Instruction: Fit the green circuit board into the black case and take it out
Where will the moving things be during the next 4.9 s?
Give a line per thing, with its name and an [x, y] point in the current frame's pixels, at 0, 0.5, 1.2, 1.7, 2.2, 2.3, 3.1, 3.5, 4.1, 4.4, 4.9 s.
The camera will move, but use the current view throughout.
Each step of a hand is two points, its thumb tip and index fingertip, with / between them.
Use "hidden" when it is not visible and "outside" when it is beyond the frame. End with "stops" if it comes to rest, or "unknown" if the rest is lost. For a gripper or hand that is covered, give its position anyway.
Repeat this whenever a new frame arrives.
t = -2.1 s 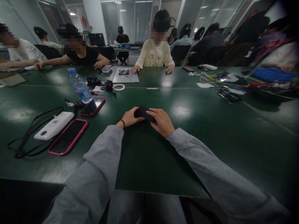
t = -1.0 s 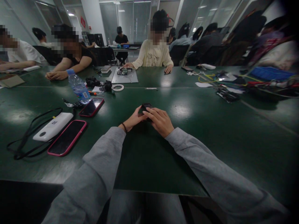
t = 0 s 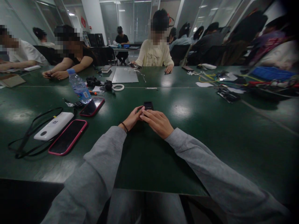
black plastic case: [148, 108] [142, 108] [133, 107] [135, 108] [142, 109] [143, 109] [148, 109] [150, 111] [150, 113] [149, 112] [155, 106]
left hand: [144, 108]/[145, 106] [138, 106]/[141, 105] [129, 102]/[135, 105] [132, 102]/[138, 103] [141, 106]/[141, 101] [142, 106]/[141, 101] [148, 112]/[150, 107] [152, 118]/[153, 111] [143, 112]/[145, 111] [141, 111]/[143, 111] [143, 111]/[144, 108]
right hand: [149, 121]/[141, 117] [147, 122]/[145, 111] [154, 117]/[150, 112] [153, 117]/[150, 112] [150, 118]/[148, 110] [149, 118]/[148, 109] [151, 114]/[151, 108] [153, 114]/[156, 108] [152, 118]/[153, 111] [151, 119]/[151, 110] [156, 112]/[161, 103]

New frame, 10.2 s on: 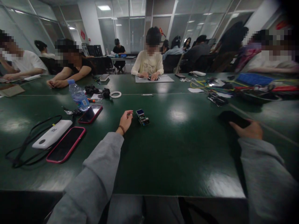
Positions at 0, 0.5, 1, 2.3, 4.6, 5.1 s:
black plastic case: [234, 121] [221, 118] stops
left hand: [132, 115]/[133, 112] [134, 117]/[134, 111] [134, 119]/[135, 112] [141, 115]/[139, 114] [134, 112]/[138, 113] [134, 112]/[139, 113]
right hand: [228, 124]/[245, 121] [216, 117]/[235, 111] [139, 123]/[142, 114] [142, 121]/[142, 118] unknown

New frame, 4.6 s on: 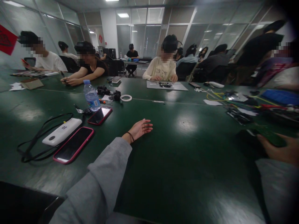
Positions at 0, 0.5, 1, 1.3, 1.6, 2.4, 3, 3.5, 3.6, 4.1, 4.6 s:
black plastic case: [250, 141] [250, 141] [189, 125] [174, 121] [147, 126] [153, 122] [145, 123] [147, 123] [148, 124] [155, 123] [152, 124]
green circuit board with small display: hidden hidden hidden [175, 118] [148, 124] [153, 120] hidden hidden hidden hidden hidden
left hand: [146, 120]/[150, 122] [146, 120]/[150, 122] [145, 118]/[149, 120] [147, 119]/[144, 115] [149, 120]/[146, 117] [151, 123]/[147, 116] [146, 118]/[152, 120] [151, 121]/[151, 118] [152, 122]/[153, 119] [153, 129]/[150, 118] [152, 128]/[150, 119]

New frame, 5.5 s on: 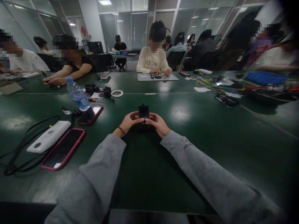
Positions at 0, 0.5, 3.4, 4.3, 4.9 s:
right hand: [147, 120]/[148, 114] [147, 119]/[149, 114] [111, 169]/[103, 166] [148, 117]/[149, 112] [148, 118]/[150, 112]

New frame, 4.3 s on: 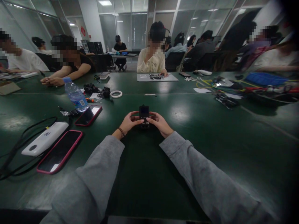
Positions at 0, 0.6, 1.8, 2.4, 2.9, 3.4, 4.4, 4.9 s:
left hand: [143, 121]/[139, 112] [144, 121]/[139, 112] [141, 116]/[141, 113] [139, 115]/[139, 116] [140, 116]/[140, 118] stops
right hand: [147, 119]/[148, 113] [147, 119]/[149, 113] [145, 121]/[147, 116] [144, 125]/[148, 114] [145, 124]/[149, 111] stops

